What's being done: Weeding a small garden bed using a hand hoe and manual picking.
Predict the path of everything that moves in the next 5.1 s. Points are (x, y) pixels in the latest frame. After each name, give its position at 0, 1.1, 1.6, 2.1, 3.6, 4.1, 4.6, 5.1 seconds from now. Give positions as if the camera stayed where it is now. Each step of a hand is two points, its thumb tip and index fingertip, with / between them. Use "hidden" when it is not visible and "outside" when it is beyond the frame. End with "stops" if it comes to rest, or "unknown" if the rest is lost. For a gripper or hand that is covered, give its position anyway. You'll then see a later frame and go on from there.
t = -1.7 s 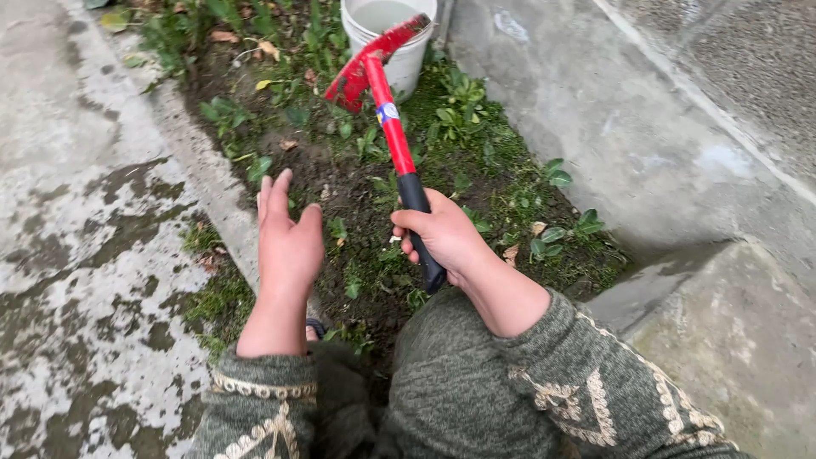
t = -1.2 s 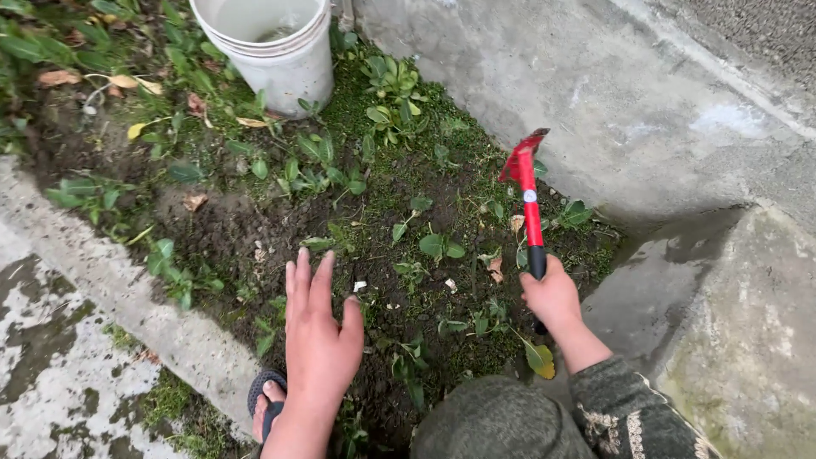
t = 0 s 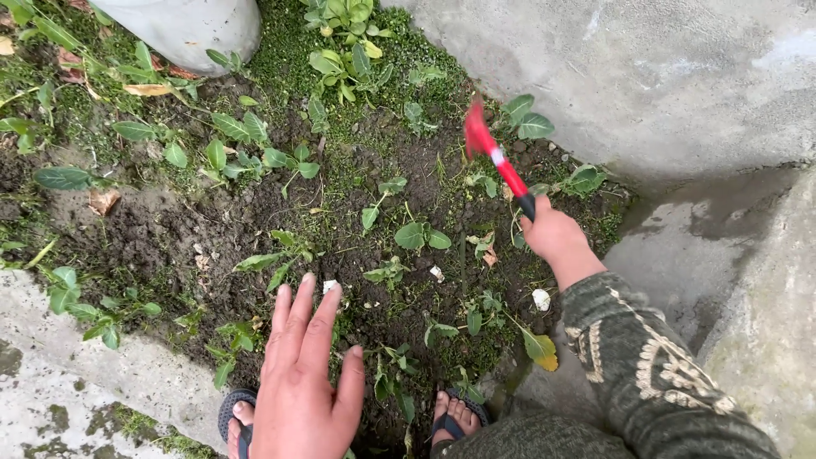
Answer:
red hand hoe with black grip: (501, 163) (507, 177) (542, 207) (507, 231) outside (118, 352) (417, 170) (482, 238)
left hand: (354, 349)/(334, 285) (361, 341)/(341, 276) (362, 339)/(343, 276) (270, 354)/(245, 296) outside outside outside/(60, 387) outside
right hand: (524, 223)/(535, 204) (526, 238)/(536, 224) (555, 245)/(563, 238) (538, 277)/(519, 271) outside (253, 422)/(247, 365) (463, 281)/(467, 248) (527, 373)/(525, 325)

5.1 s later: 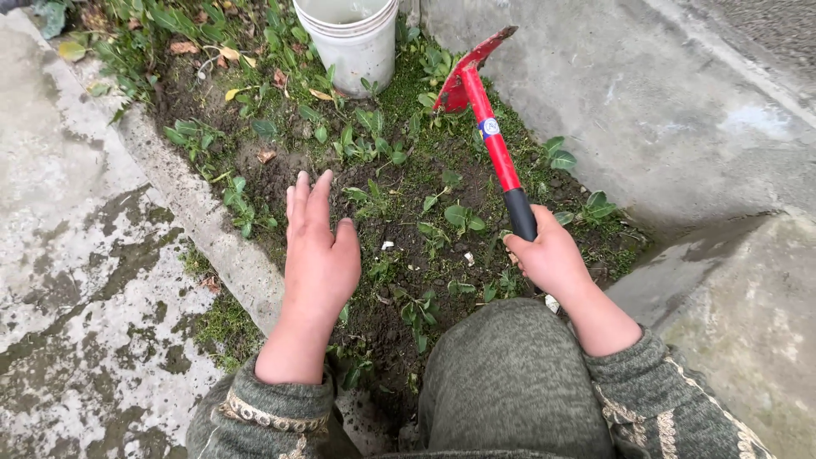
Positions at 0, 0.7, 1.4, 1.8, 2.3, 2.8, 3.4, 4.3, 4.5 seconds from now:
red hand hoe with black grip: (496, 147) (428, 149) (497, 94) (482, 89) (457, 78) (446, 91) (446, 92) (447, 123) (470, 82)
left hand: (344, 227)/(329, 174) (300, 242)/(281, 175) (359, 196)/(346, 145) (347, 128)/(337, 95) (341, 72)/(339, 43) (356, 80)/(358, 53) (358, 89)/(360, 61) (377, 65)/(378, 37) (369, 70)/(369, 34)
right hand: (509, 238)/(515, 221) (411, 263)/(420, 249) (488, 195)/(496, 186) (475, 160)/(488, 155) (436, 124)/(449, 130) (426, 134)/(446, 140) (433, 139)/(453, 141) (438, 164)/(455, 168) (447, 132)/(464, 136)

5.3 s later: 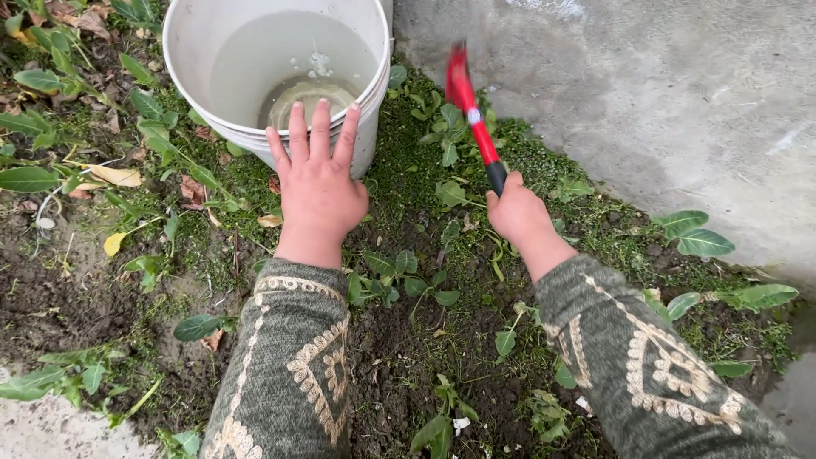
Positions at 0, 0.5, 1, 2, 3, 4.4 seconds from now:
red hand hoe with black grip: (478, 128) (518, 107) (538, 124) (508, 209) (469, 200) (416, 165)
right hand: (488, 195)/(508, 188) (509, 202)/(530, 194) (529, 215)/(546, 213) (535, 275)/(541, 285) (484, 288)/(504, 270) (429, 225)/(445, 213)

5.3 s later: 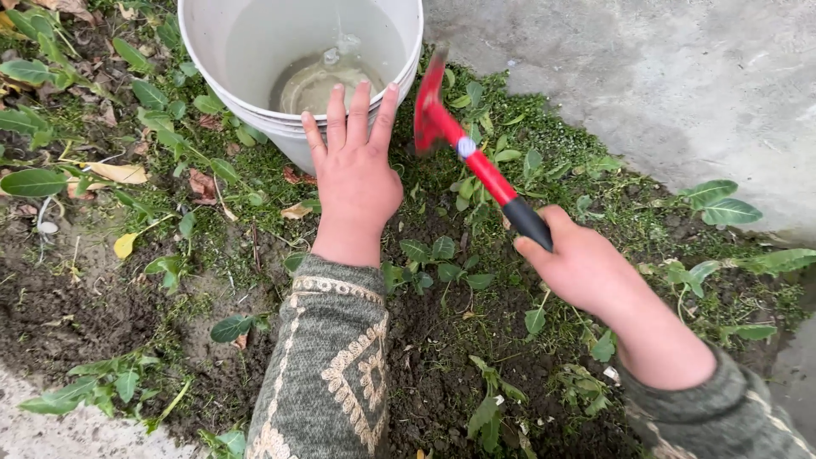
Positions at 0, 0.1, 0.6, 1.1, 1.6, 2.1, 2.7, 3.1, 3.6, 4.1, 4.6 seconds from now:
red hand hoe with black grip: (479, 163) (468, 130) (478, 121) (492, 141) (513, 182) (506, 186) (497, 187) (518, 187) (513, 197) (519, 195) (512, 198)
left hand: (376, 166)/(392, 88) (375, 170)/(392, 88) (378, 168)/(392, 87) (376, 168)/(390, 89) (379, 165)/(394, 84) (377, 168)/(391, 84) (377, 165)/(388, 81) (378, 166)/(389, 82) (383, 209)/(376, 142) (385, 270)/(376, 229) (384, 275)/(378, 237)
right hand: (518, 247)/(527, 232) (484, 224)/(497, 206) (497, 214)/(513, 192) (509, 232)/(524, 217) (546, 244)/(559, 226) (541, 254)/(550, 232) (542, 253)/(553, 235) (554, 257)/(562, 230) (542, 261)/(551, 234) (554, 255)/(565, 230) (574, 218)/(555, 193)

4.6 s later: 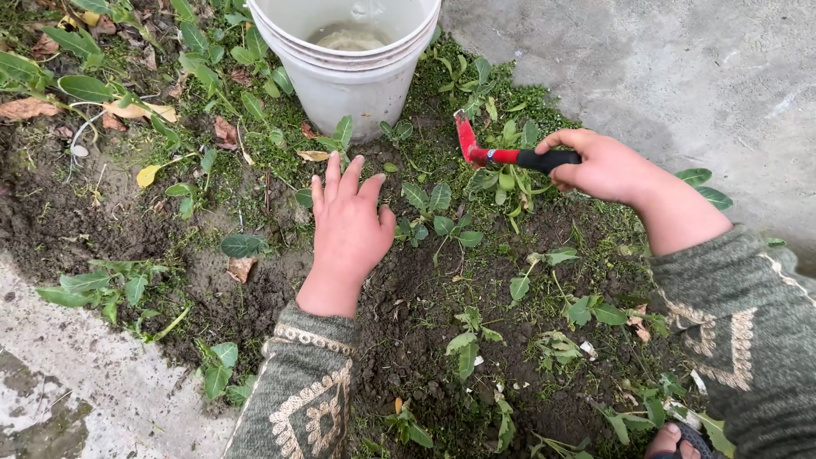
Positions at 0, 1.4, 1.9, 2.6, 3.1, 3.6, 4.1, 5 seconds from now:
red hand hoe with black grip: (505, 157) (551, 187) (578, 270) (391, 192) (271, 312) (288, 305) (296, 298) (301, 303)
light green leafy weed clump: (510, 185) (510, 185) (510, 185) (510, 185) (510, 185) (526, 234) (531, 204) (203, 344)
left hand: (382, 212)/(381, 180) (472, 219)/(468, 195) (477, 224)/(475, 200) (410, 205)/(432, 201) (312, 318)/(310, 318) (321, 316)/(314, 320) (336, 320)/(325, 321) (229, 337)/(180, 322)
right hand: (557, 175)/(543, 156) (637, 149)/(639, 156) (669, 241)/(664, 241) (518, 236)/(514, 223) (436, 346)/(415, 338) (519, 269)/(520, 262) (553, 218)/(542, 214) (404, 312)/(384, 299)

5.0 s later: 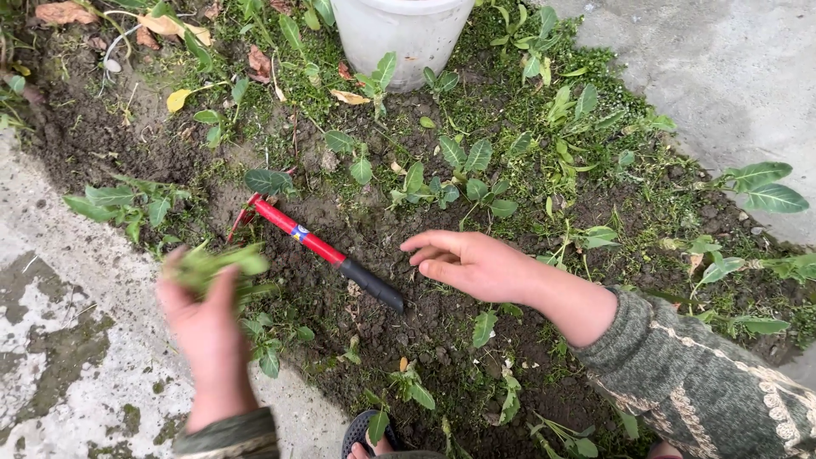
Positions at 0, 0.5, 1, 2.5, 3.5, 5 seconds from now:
red hand hoe with black grip: (316, 245) (316, 245) (318, 243) (593, 106) (511, 114) (534, 139)
light green leafy weed clump: (217, 269) (158, 380) (158, 380) hidden hidden hidden
left hand: (243, 266)/(196, 243) (182, 278)/(87, 308) (350, 257)/(329, 259) (447, 108)/(427, 43) (400, 62)/outside (400, 62)/outside
right hand: (423, 267)/(403, 251) (452, 260)/(433, 243) (543, 182)/(543, 165) (574, 214)/(595, 189) (527, 189)/(534, 147) (601, 193)/(540, 150)

